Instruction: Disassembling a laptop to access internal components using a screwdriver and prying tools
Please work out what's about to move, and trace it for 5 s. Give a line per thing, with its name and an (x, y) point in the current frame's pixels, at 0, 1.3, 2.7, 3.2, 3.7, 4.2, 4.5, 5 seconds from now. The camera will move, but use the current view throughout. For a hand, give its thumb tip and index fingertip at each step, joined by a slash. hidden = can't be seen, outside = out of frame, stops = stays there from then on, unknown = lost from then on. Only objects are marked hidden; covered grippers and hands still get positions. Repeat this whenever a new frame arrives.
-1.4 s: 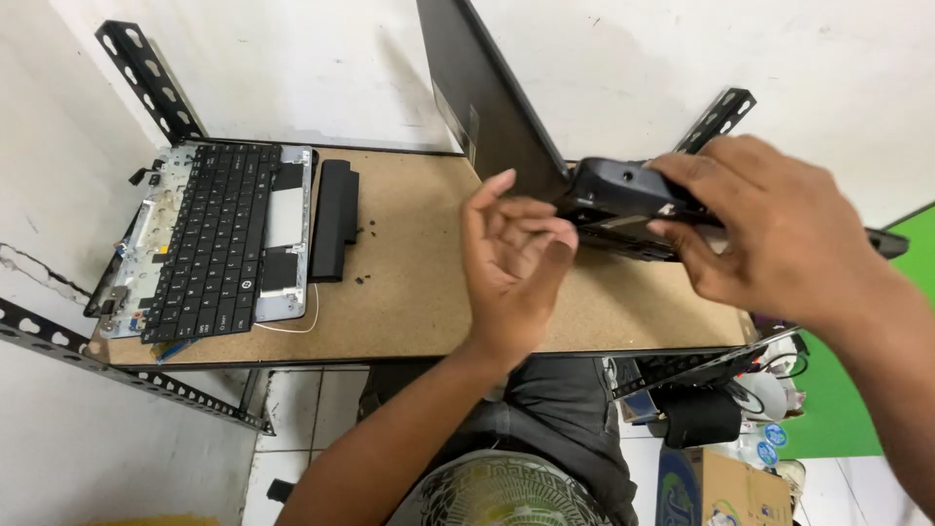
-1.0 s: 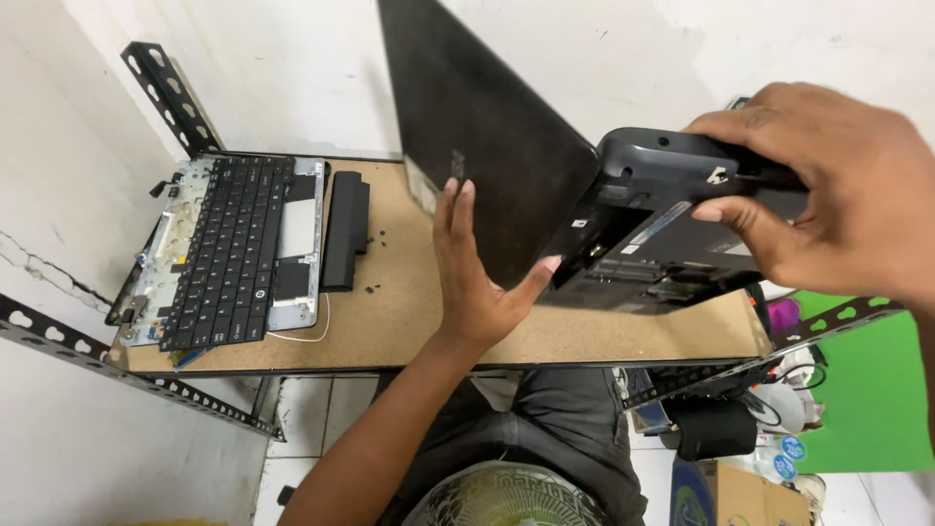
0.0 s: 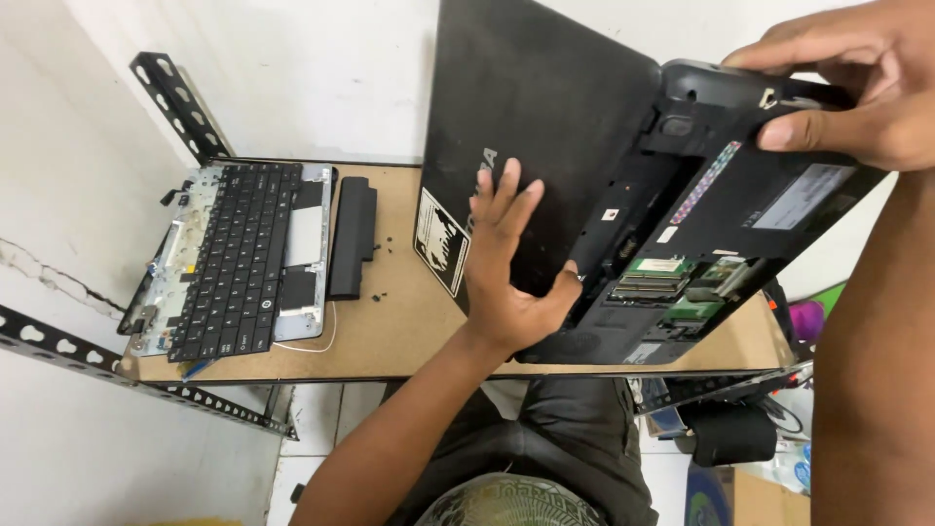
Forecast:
black laptop with exposed underside: (665, 212) (697, 228) (635, 217) (595, 234) (581, 254) (579, 262) (570, 273) (562, 274)
left hand: (567, 261)/(537, 189) (621, 273)/(606, 184) (507, 251)/(543, 201) (454, 256)/(492, 230) (435, 259)/(480, 241) (434, 262)/(475, 242) (430, 281)/(456, 253) (430, 302)/(469, 269)
right hand: (755, 135)/(718, 81) (831, 160)/(771, 94) (799, 109)/(746, 143) (612, 95)/(652, 157) (589, 130)/(608, 147) (589, 142)/(614, 182) (585, 155)/(610, 192) (594, 164)/(613, 199)

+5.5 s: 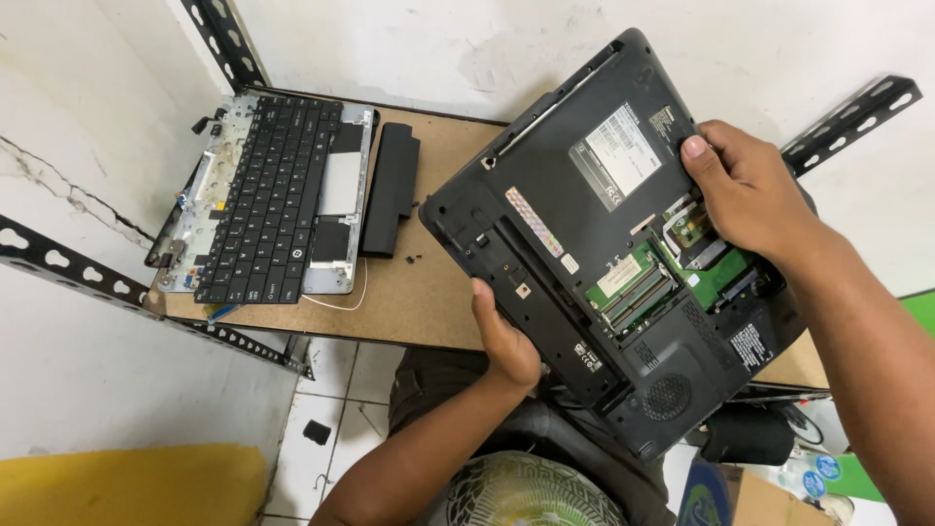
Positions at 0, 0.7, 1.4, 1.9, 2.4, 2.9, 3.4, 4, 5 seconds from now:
black laptop with exposed underside: (628, 266) (621, 259) (621, 262) (624, 271) (618, 277) (617, 280) (605, 285) (622, 282) (605, 267)
left hand: (472, 287)/(505, 246) (470, 278)/(509, 239) (466, 259)/(493, 225) (483, 252)/(493, 240) (497, 263)/(537, 259) (505, 266)/(540, 274) (505, 272)/(531, 267) (533, 287)/(547, 297) (567, 317)/(553, 252)
right hand: (689, 139)/(708, 180) (679, 138)/(688, 176) (642, 130)/(668, 174) (632, 142)/(632, 149) (618, 153)/(614, 176) (607, 165)/(609, 188) (599, 183)/(600, 205) (601, 165)/(595, 185) (579, 169)/(573, 195)

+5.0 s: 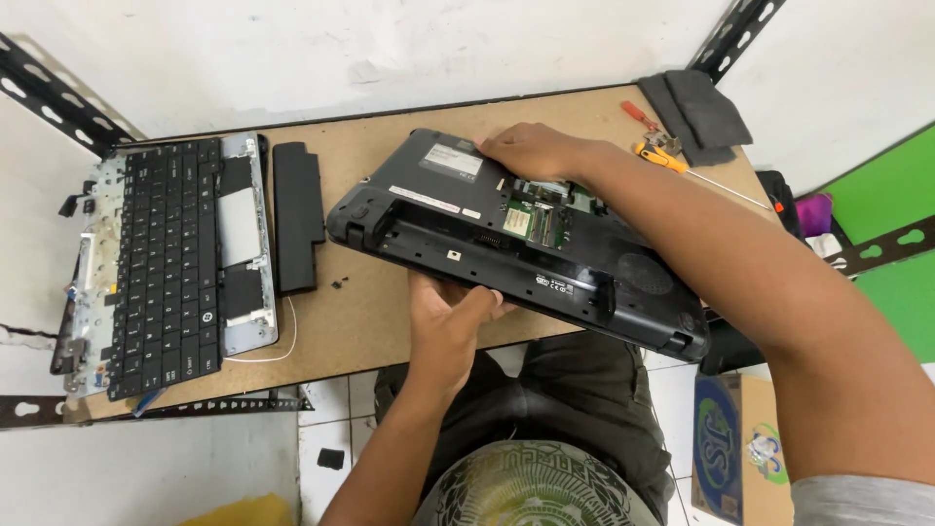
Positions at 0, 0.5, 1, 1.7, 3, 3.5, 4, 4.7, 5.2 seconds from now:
black laptop with exposed underside: (523, 241) (525, 245) (524, 243) (535, 247) (512, 221) (507, 202) (517, 192) stops
left hand: (493, 305)/(466, 240) (494, 312)/(465, 243) (497, 309)/(477, 252) (512, 312)/(475, 274) (494, 313)/(460, 267) (462, 285)/(457, 247) (455, 284)/(436, 271) (463, 279)/(453, 277) (462, 285)/(458, 273)
right hand: (467, 147)/(478, 172) (470, 150)/(478, 170) (471, 155)/(479, 176) (477, 158)/(490, 189) (496, 110)/(491, 124) (501, 99)/(524, 117) (510, 85)/(541, 77) (518, 70)/(536, 66) (518, 78)/(532, 68)

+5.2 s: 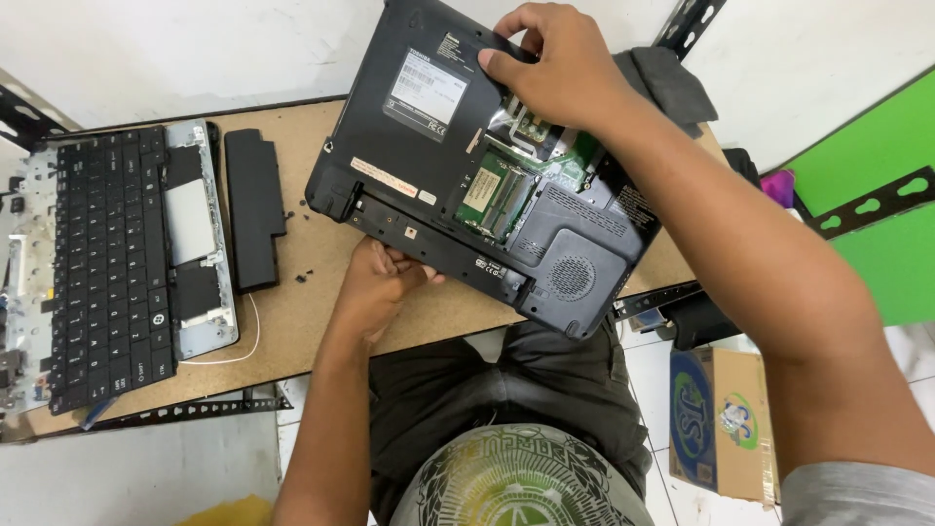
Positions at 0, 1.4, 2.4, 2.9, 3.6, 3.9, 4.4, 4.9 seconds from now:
black laptop with exposed underside: (489, 172) (511, 170) (511, 185) (482, 198) (471, 211) stops
left hand: (436, 274)/(432, 261) (419, 243)/(406, 225) (422, 257)/(404, 230) (393, 259)/(318, 199) (373, 282)/(308, 218) (360, 276)/(318, 217) (359, 282)/(314, 221) (360, 284)/(318, 229)
right hand: (485, 53)/(499, 42) (530, 38)/(527, 50) (525, 53)/(519, 62) (472, 86)/(470, 76) (456, 95)/(454, 80) (463, 93)/(460, 79) (457, 93)/(453, 81) (454, 96)/(446, 84)

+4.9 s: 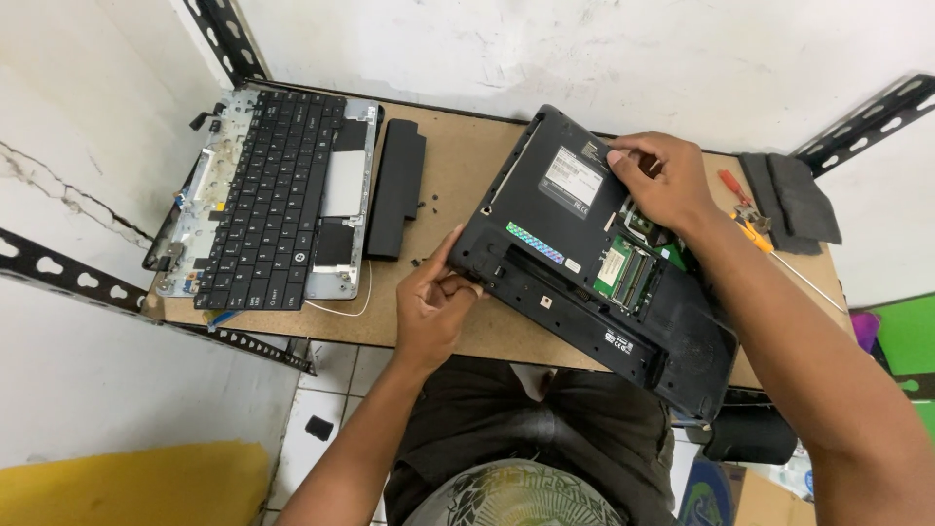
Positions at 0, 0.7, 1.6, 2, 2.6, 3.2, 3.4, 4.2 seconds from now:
black laptop with exposed underside: (600, 263) (588, 263) (578, 254) (580, 258) (587, 259) (591, 264) (591, 263) (607, 268)
left hand: (476, 289)/(458, 229) (471, 292)/(450, 233) (469, 288)/(451, 232) (469, 287)/(451, 231) (475, 279)/(449, 231) (462, 262)/(450, 233) (462, 263)/(448, 231) (478, 286)/(459, 243)
right hand: (612, 153)/(607, 140) (589, 158)/(582, 148) (491, 305)/(483, 281) (498, 309)/(475, 262) (471, 287)/(437, 244) (471, 291)/(440, 253) (474, 290)/(441, 255) (454, 279)/(445, 253)

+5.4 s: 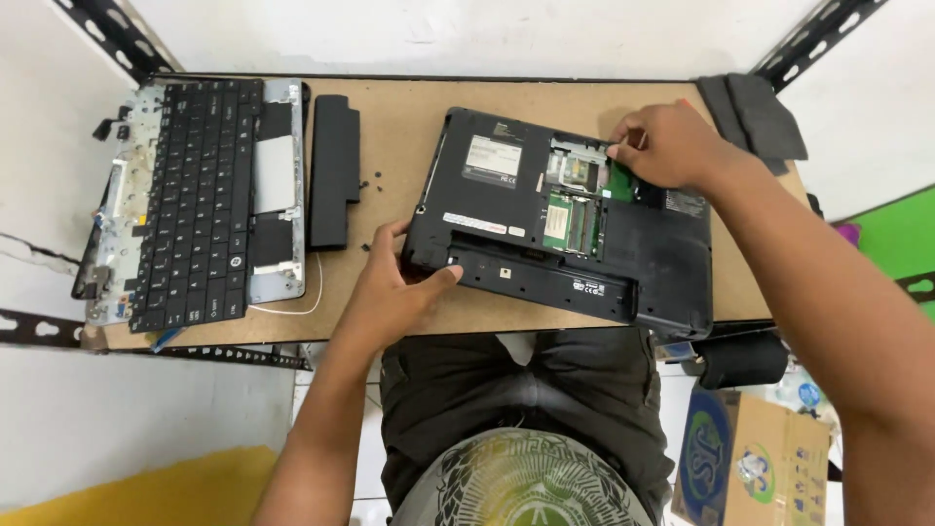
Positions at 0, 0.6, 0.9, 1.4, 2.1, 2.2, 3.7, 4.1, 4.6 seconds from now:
black laptop with exposed underside: (564, 222) (574, 225) (578, 228) (560, 235) (562, 233) (561, 234) (558, 250) stops
left hand: (459, 268)/(411, 225) (463, 260)/(421, 254) (468, 265)/(418, 254) (563, 161)/(565, 144) (553, 159)/(572, 138) (553, 158)/(571, 138) (573, 175)/(561, 160) (575, 172)/(565, 164) (585, 177)/(573, 158)
right hand: (612, 150)/(616, 149) (610, 151)/(613, 154) (630, 148)/(621, 156) (598, 153)/(600, 144) (638, 152)/(637, 144) (632, 150)/(632, 144) (620, 133)/(642, 167) (622, 134)/(642, 173) (619, 131)/(640, 179)

